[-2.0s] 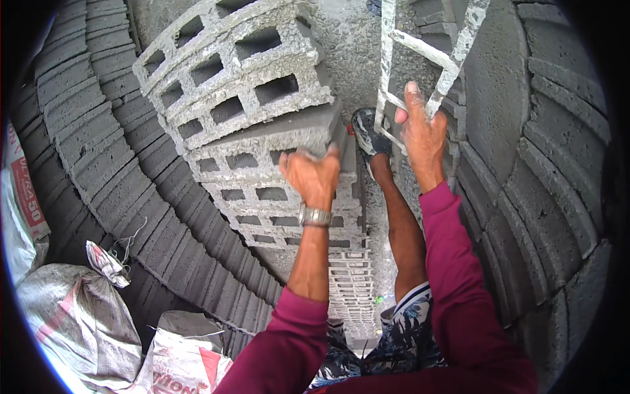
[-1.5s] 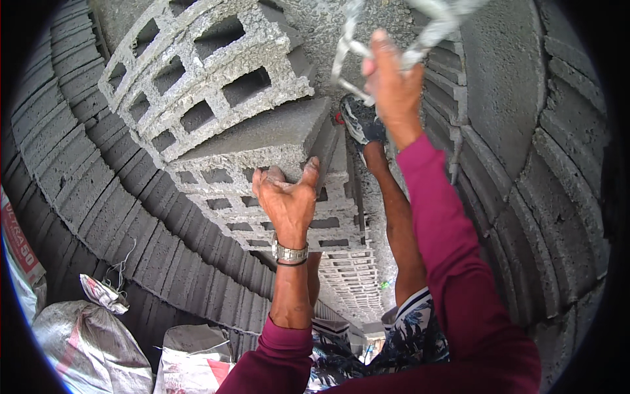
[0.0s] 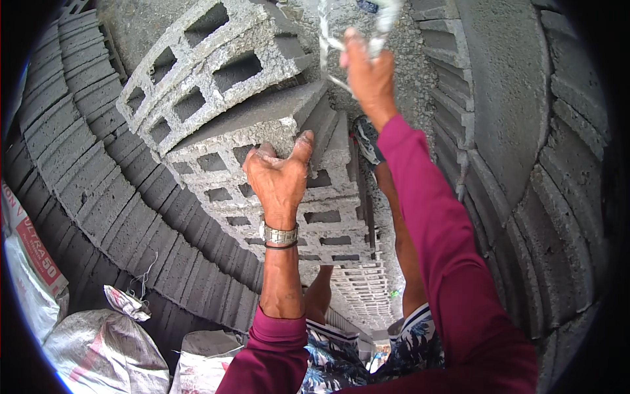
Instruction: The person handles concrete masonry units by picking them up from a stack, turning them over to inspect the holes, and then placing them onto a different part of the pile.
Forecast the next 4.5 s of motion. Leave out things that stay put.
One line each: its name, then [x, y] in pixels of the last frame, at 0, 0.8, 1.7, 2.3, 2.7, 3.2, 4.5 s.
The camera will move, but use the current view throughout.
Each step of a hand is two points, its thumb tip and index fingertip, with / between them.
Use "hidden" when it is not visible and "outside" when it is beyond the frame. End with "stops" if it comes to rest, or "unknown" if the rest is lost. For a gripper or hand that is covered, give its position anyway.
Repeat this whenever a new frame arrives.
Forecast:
ladder-shaped metal frame tool: [352, 30] [373, 21] outside outside [38, 99] [92, 66] [80, 128]
gray three-hole concrete block: [189, 103] [189, 103] [188, 117] [197, 111] [203, 105] [206, 103] [194, 109]
left hand: [307, 140]/[282, 171] [312, 130]/[291, 160] [287, 81]/[264, 107] [302, 77]/[281, 93] [307, 70]/[288, 79] [305, 66]/[292, 75] [276, 67]/[282, 63]
right hand: [355, 39]/[349, 56] [364, 49]/[357, 72] outside/[362, 13] outside unknown

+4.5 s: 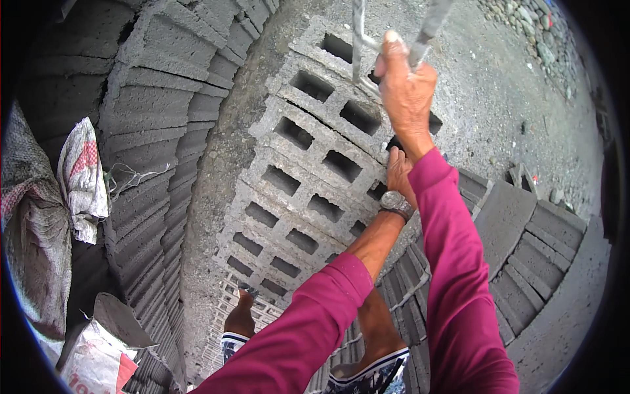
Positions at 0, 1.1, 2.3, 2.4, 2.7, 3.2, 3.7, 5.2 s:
ladder-shaped metal frame tool: [392, 25] [337, 16] [500, 177] [498, 178] [490, 177] [457, 163] [460, 165] [476, 165]
gray three-hole concrete block: [360, 116] [363, 113] [348, 114] [347, 115] [368, 115] [363, 114] [367, 116] [378, 122]
left hand: [430, 167]/[426, 164] [431, 168]/[431, 159] [407, 172]/[389, 167] [404, 171]/[385, 168] [407, 167]/[393, 167] [404, 164]/[387, 164] [406, 167]/[391, 166] [427, 133]/[404, 123]
right hand: [386, 37]/[378, 70] [330, 27]/[333, 54] [486, 188]/[466, 198] [482, 190]/[462, 199] [493, 179]/[473, 181] [459, 164]/[445, 157] [463, 167]/[448, 167] [473, 168]/[461, 171]

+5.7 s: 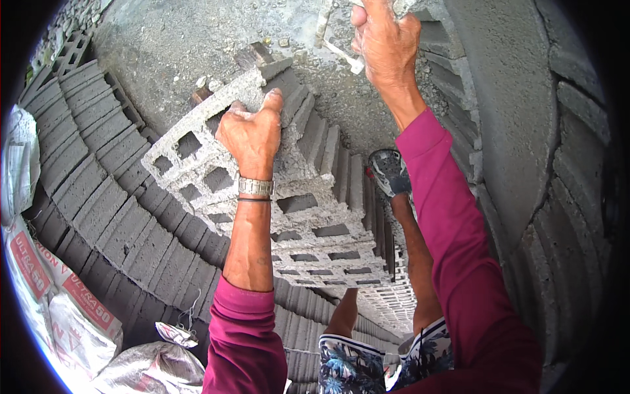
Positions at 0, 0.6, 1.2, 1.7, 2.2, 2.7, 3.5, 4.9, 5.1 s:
ladder-shaped metal frame tool: [346, 20] [320, 16] [310, 14] [332, 16] [333, 22] [390, 93] [104, 368] hidden hidden
gray three-hole concrete block: [194, 141] [190, 145] [197, 140] [181, 147] stops
gray three-hole concrete block: [334, 283] [334, 283] [334, 283] [334, 283] [334, 283] [334, 283] [323, 306] [363, 253] [358, 296]
left hand: [274, 94]/[256, 123] [271, 100]/[250, 133] [277, 96]/[254, 131] [235, 113]/[230, 129] [248, 104]/[237, 133] [277, 179]/[256, 168] [284, 344]/[278, 331] [313, 292]/[307, 291] [302, 336]/[299, 336]
right hand: outside/[360, 16] outside/[324, 16] [313, 11]/[310, 37] [341, 1]/[329, 27] [331, 22]/[324, 49] [422, 173]/[438, 183] unknown

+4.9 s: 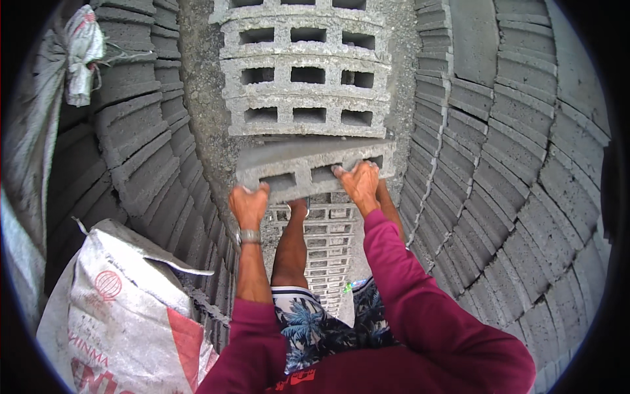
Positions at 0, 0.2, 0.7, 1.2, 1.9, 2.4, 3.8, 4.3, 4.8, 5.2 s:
gray three-hole concrete block: [317, 169] [320, 212] [567, 308] hidden hidden hidden hidden hidden hidden hidden
left hand: [264, 186]/[251, 193] [251, 241]/[242, 250] outside unknown
right hand: [335, 170]/[352, 176] [344, 215]/[365, 217] unknown

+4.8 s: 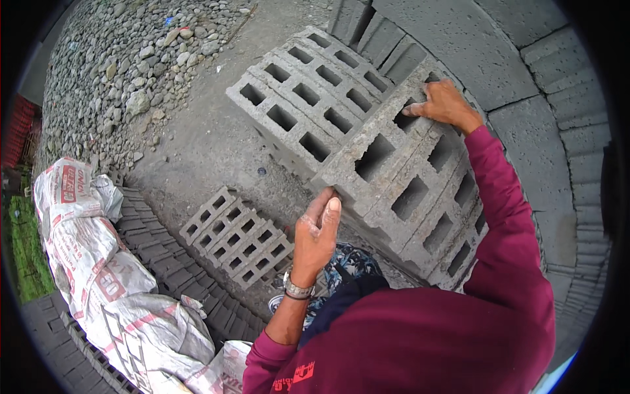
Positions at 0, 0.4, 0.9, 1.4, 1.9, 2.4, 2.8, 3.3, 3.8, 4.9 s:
left hand: [335, 203]/[334, 195] [252, 296]/[257, 297] [249, 280]/[243, 286] [261, 298]/[260, 305] [225, 329]/[231, 336] [259, 183]/[255, 226] [318, 149]/[296, 188] [205, 266]/[210, 259] [179, 335]/[183, 329] [189, 238]/[200, 242]
right hand: [411, 114]/[434, 106] [266, 260]/[270, 250] [268, 261]/[282, 255] [283, 267]/[293, 261] [236, 271]/[248, 256] [334, 89]/[366, 78] [370, 85]/[399, 77] [386, 74]/[398, 54] [370, 46]/[372, 31] [181, 83]/[187, 81]

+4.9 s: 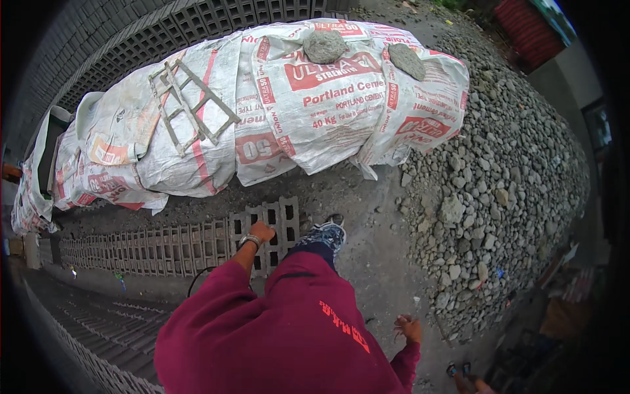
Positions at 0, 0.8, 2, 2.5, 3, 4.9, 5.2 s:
gray three-hole concrete block: [290, 231] [290, 231] [295, 231] [320, 242] [319, 283] hidden hidden
left hand: [274, 229]/[266, 233] [311, 294]/[311, 297] [297, 234]/[300, 246] [323, 249]/[324, 258] [324, 284]/[322, 296] [286, 285]/[285, 288] [280, 244]/[279, 255]
right hand: [400, 318]/[400, 318] [423, 186]/[422, 187] [296, 205]/[296, 192] [344, 207]/[351, 196] [355, 226]/[358, 180] [301, 212]/[302, 199] [275, 210]/[277, 195]

